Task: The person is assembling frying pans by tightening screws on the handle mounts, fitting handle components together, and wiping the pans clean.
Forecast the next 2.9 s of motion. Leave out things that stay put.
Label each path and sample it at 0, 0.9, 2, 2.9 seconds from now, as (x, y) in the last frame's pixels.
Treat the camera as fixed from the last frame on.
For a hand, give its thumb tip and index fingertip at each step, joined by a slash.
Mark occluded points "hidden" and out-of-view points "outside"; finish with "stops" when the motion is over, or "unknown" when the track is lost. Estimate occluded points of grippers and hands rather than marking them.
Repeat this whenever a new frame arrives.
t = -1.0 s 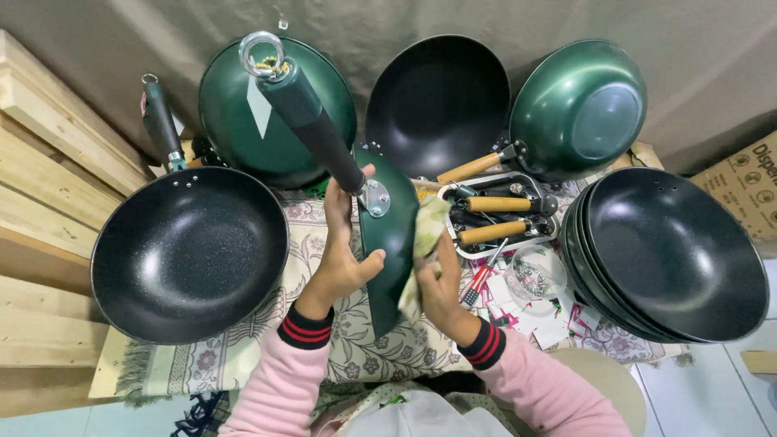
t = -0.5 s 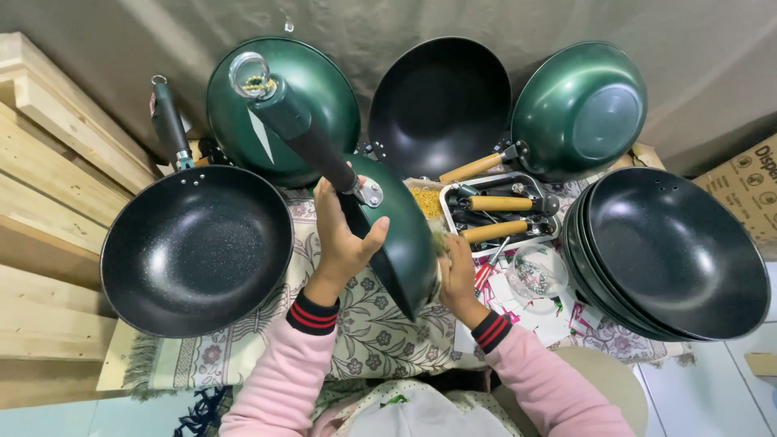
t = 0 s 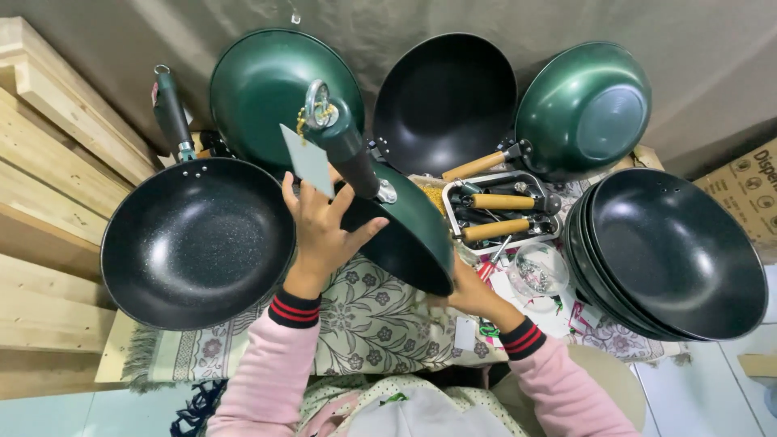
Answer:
green wok with black interior and dark handle: (395, 228) (329, 189) (173, 243) (198, 237)
left hand: (392, 218)/(366, 181) (233, 215)/(214, 192) (115, 296)/(70, 259) (394, 195)/(396, 177)
right hand: (425, 306)/(433, 247) (417, 234)/(418, 230) (274, 239)/(287, 204) (518, 232)/(524, 208)

